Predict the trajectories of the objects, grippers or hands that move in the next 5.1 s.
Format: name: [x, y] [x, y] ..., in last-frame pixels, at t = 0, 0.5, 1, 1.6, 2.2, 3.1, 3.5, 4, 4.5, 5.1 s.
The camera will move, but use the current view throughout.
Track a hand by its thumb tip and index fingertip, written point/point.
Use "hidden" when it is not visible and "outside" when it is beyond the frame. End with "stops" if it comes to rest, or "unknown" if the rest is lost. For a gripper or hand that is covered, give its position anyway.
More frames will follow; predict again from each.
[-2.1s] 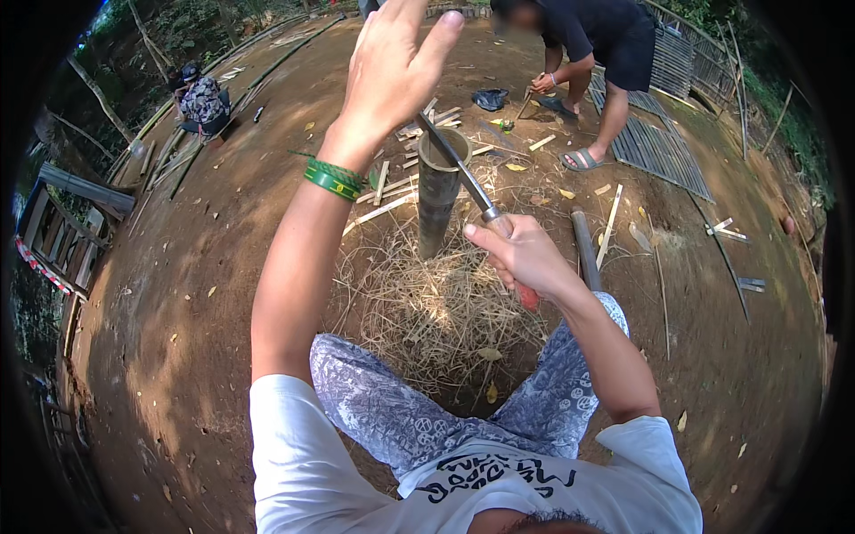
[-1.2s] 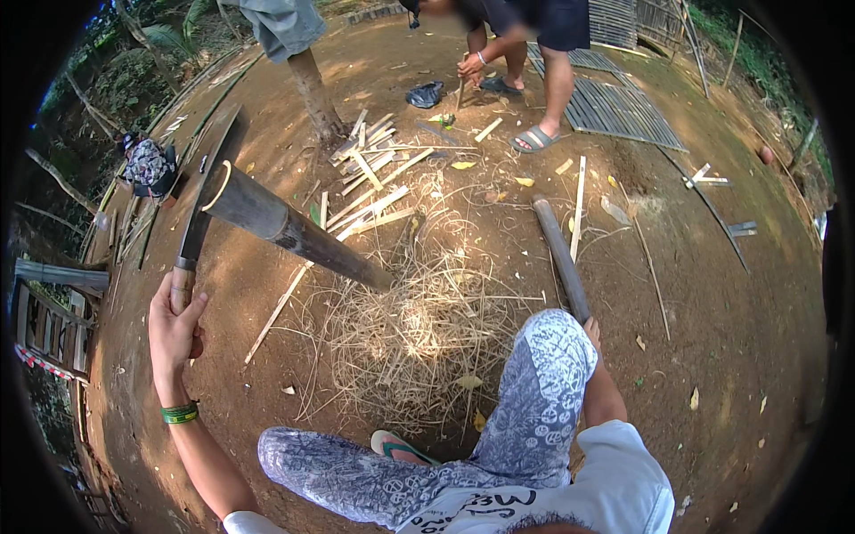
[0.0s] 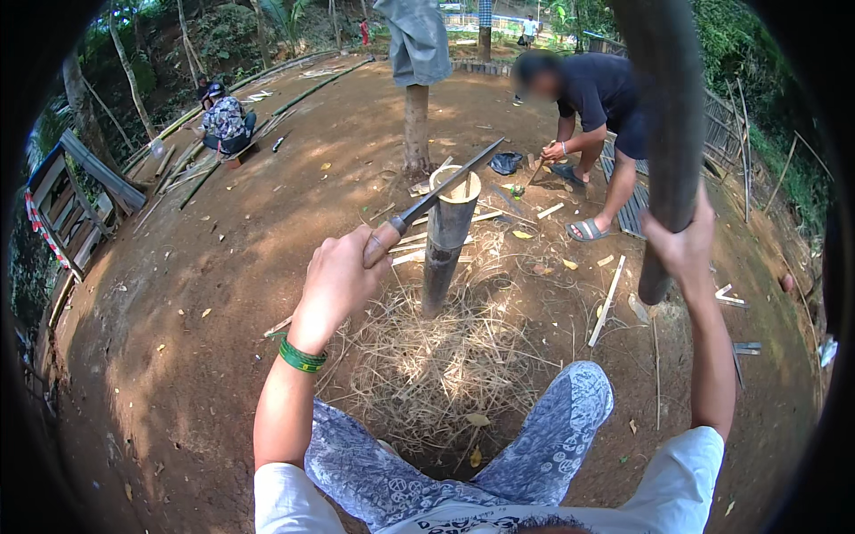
machete with wooden handle: [421, 208] [430, 211] [429, 190] [423, 180] [422, 194] [444, 297] [437, 265] [459, 241] [466, 246] [466, 250]
wide hollow bamboo section: [446, 240] [449, 241] [453, 241] [447, 244] [449, 237] [465, 274] [454, 271] [469, 262] [473, 269] [478, 259]
long dark bamboo club: [671, 120] [744, 112] [602, 111] [497, 174] [516, 137] [672, 134] [652, 123] [603, 157] [521, 236] [569, 174]
left hand: [384, 259]/[369, 249] [398, 262]/[377, 255] [396, 231]/[373, 221] [387, 219]/[369, 209] [388, 236]/[374, 230] [404, 338]/[381, 339] [410, 296]/[376, 310] [415, 278]/[392, 276] [426, 275]/[409, 275] [427, 282]/[408, 291]
right hand: [646, 210]/[660, 176] [709, 126]/[722, 111] [612, 154]/[614, 104] [529, 214]/[533, 160] [549, 180]/[549, 127] [621, 221]/[625, 159] [639, 163]/[645, 117] [609, 214]/[618, 168] [548, 278]/[558, 227] [567, 266]/[577, 194]

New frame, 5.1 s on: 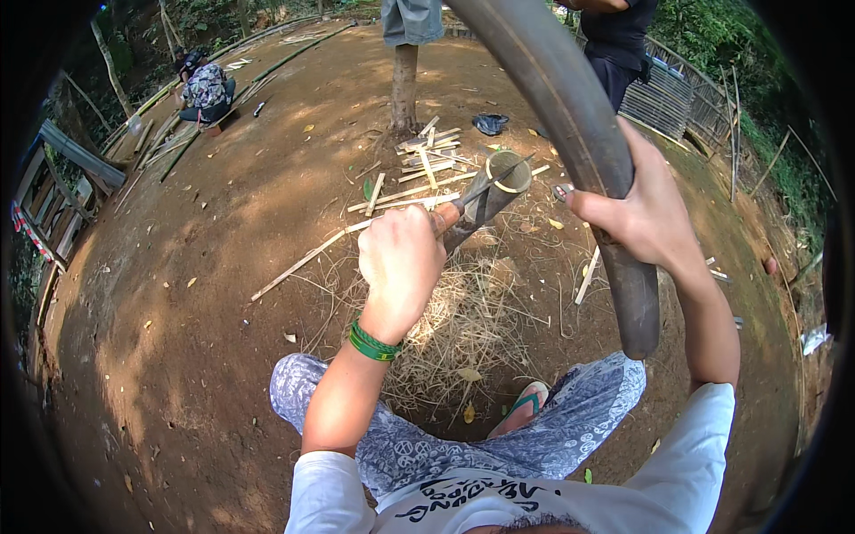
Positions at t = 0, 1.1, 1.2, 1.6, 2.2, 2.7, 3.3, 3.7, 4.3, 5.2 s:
machete with wooden handle: [470, 196] [465, 223] [461, 218] [459, 216] [467, 211] [457, 204] [468, 220] [454, 213] stops
wide hollow bamboo section: [481, 207] [500, 192] [484, 210] [480, 216] [489, 210] [473, 208] [501, 198] [490, 187] [481, 205] [478, 205]
long dark bamboo club: [581, 120] [500, 213] [534, 146] [544, 161] [547, 170] [590, 139] [503, 211] [487, 210] [550, 165] [683, 114]
left hand: [431, 228]/[412, 237] [424, 245]/[415, 248] [416, 252]/[406, 255] [418, 248]/[405, 252] [414, 246]/[404, 245] [422, 233]/[410, 237] [436, 241]/[427, 245] [427, 237]/[414, 240] [425, 239]/[412, 247] [415, 244]/[407, 240]
right hand: [575, 207]/[581, 146] [529, 263]/[537, 220] [560, 229]/[566, 177] [589, 203]/[603, 174] [578, 199]/[594, 172] [575, 216]/[582, 164] [523, 260]/[531, 226] [518, 272]/[526, 234] [561, 227]/[572, 202] [649, 126]/[657, 120]

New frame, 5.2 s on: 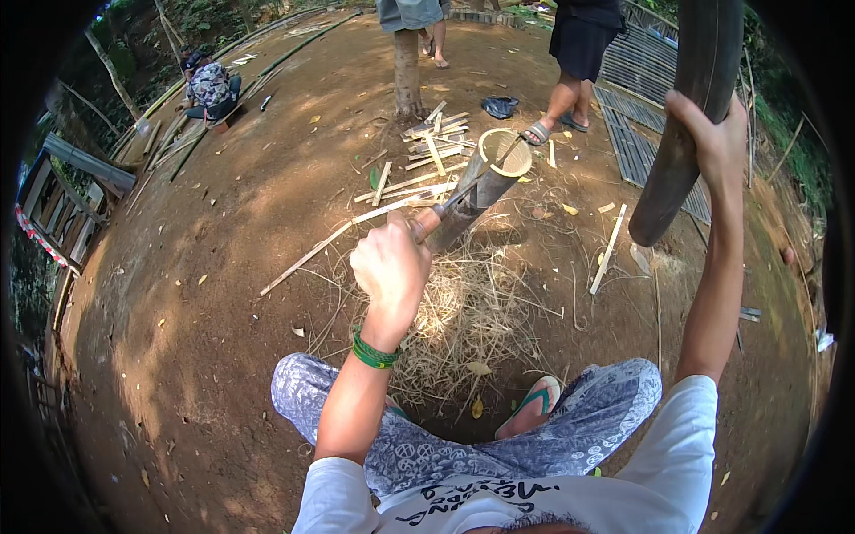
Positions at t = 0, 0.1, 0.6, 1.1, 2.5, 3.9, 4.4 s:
machete with wooden handle: [453, 202] [455, 201] [447, 192] [429, 191] [440, 215] [410, 193] [426, 190]
wide hollow bamboo section: [476, 194] [477, 194] [475, 185] [460, 183] [473, 190] [449, 178] [465, 174]
long dark bamboo club: [701, 87] [660, 102] [589, 114] [679, 83] [530, 183] [526, 172] [613, 168]
left hand: [407, 239]/[399, 235] [408, 237]/[399, 234] [405, 225]/[397, 226] [395, 230]/[385, 231] [407, 242]/[397, 244] [373, 215]/[366, 210] [390, 211]/[377, 213]
right hand: [664, 100]/[673, 94] [634, 139]/[645, 124] [577, 187]/[588, 161] [634, 99]/[647, 87] [543, 231]/[553, 203] [528, 223]/[539, 193] [540, 233]/[555, 203]

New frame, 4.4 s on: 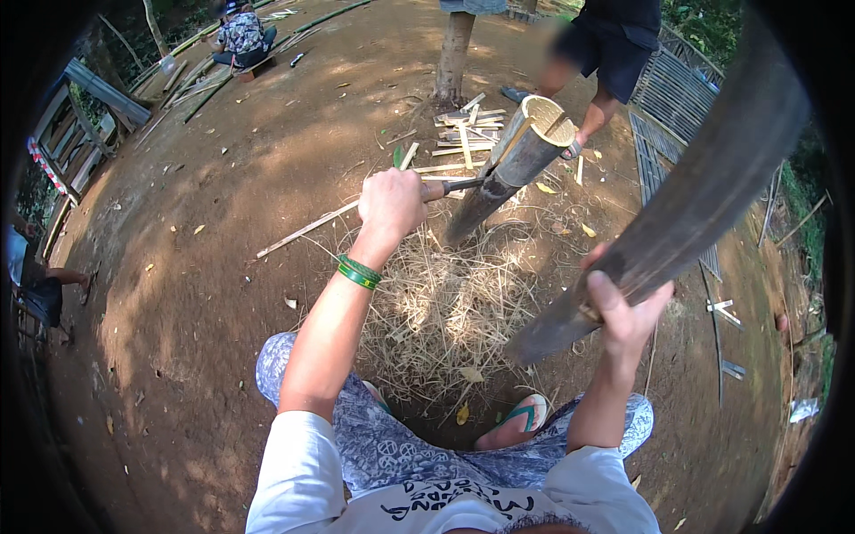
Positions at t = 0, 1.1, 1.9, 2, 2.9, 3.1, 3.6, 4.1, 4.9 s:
machete with wooden handle: [462, 184] [457, 203] [467, 207] [448, 198] [430, 192] [440, 195] [422, 195] [432, 197] [439, 209]
wide hollow bamboo section: [508, 176] [520, 176] [514, 197] [502, 179] [479, 170] [491, 172] [469, 168] [483, 166] [539, 151]
long dark bamboo club: [681, 220] [489, 209] [591, 203] [704, 216] [738, 234] [538, 228] [702, 240] [652, 182] [486, 155]
left hand: [419, 198]/[404, 197] [426, 218]/[418, 217] [431, 221]/[421, 220] [414, 213]/[406, 212] [392, 208]/[390, 202] [394, 209]/[391, 204] [380, 209]/[380, 204] [396, 207]/[386, 204] [407, 220]/[393, 223]
right hand: [597, 267]/[614, 237] [495, 283]/[513, 260] [541, 283]/[560, 252] [616, 265]/[637, 233] [688, 208]/[703, 188] [533, 275]/[546, 260] [623, 224]/[643, 206] [555, 243]/[575, 221] [457, 257]/[485, 229]

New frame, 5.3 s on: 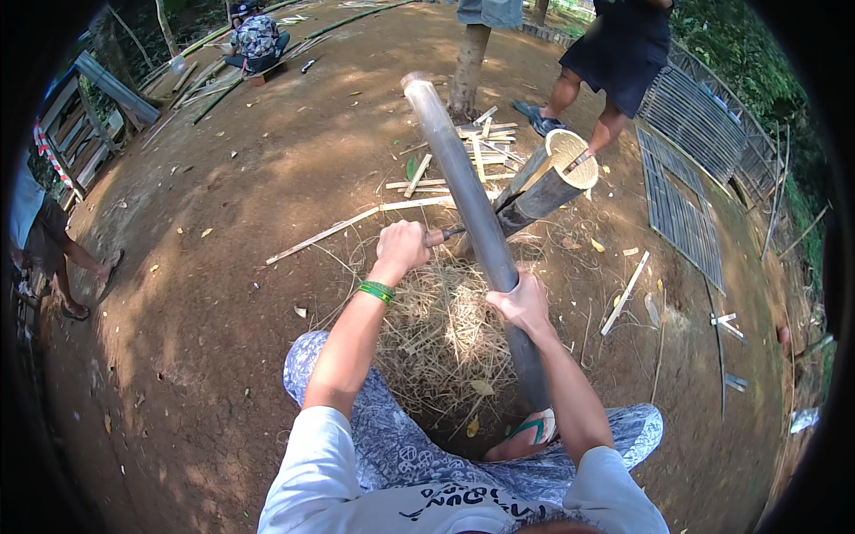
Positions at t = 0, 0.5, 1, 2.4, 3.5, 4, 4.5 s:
machete with wooden handle: [454, 231] [464, 247] [469, 249] [455, 226] [449, 232] [458, 234] [484, 285]
wide hollow bamboo section: [526, 198] [544, 217] [563, 226] [521, 196] [522, 187] [508, 161] [528, 184]
long dark bamboo club: [480, 224] [490, 241] [496, 238] [653, 209] [524, 293] [557, 302] [557, 302]
left hand: [424, 243]/[415, 240] [435, 253]/[424, 257] [444, 261]/[435, 261] [424, 229]/[415, 232] [414, 233]/[406, 232] [449, 254]/[431, 254] [491, 231]/[462, 205]
right hand: [489, 295]/[509, 275] [491, 309]/[507, 290] [493, 309]/[509, 296] [607, 250]/[622, 237] [510, 315]/[518, 313] [503, 279]/[509, 285] [473, 293]/[469, 303]

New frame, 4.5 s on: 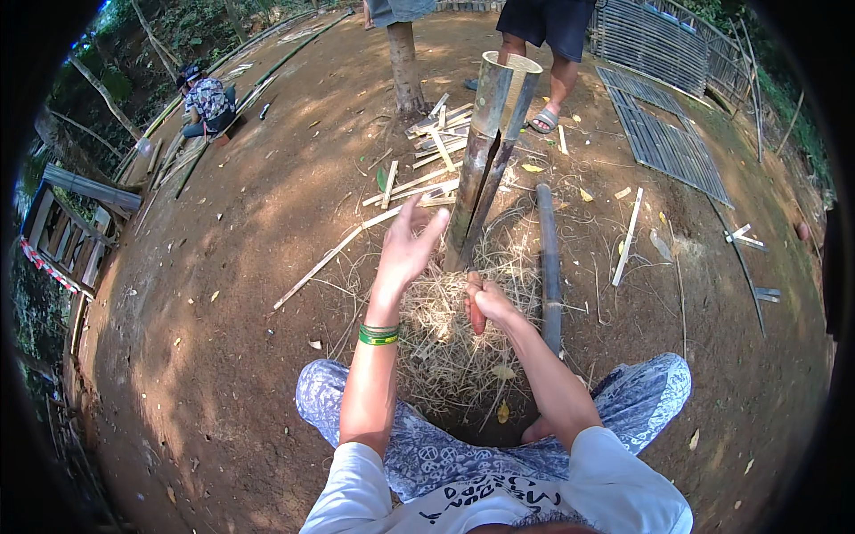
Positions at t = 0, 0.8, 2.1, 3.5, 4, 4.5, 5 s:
machete with wooden handle: [473, 271] [461, 282] [483, 264] [466, 305] [476, 270] [450, 317] [437, 267]
wide hollow bamboo section: [486, 158] [428, 180] [408, 192] [407, 194] [406, 194] [395, 201] [408, 200]
left hand: [446, 220]/[417, 202] [383, 104]/[396, 99] [362, 111]/[370, 94] [354, 90]/[366, 84] [340, 104]/[355, 91] [330, 125]/[342, 106] [347, 117]/[349, 115]
right hand: [465, 282]/[464, 292] [467, 321]/[470, 318] [480, 302]/[486, 302] [453, 329]/[457, 333] [460, 301]/[465, 306] [448, 349]/[457, 358] [440, 307]/[447, 313]

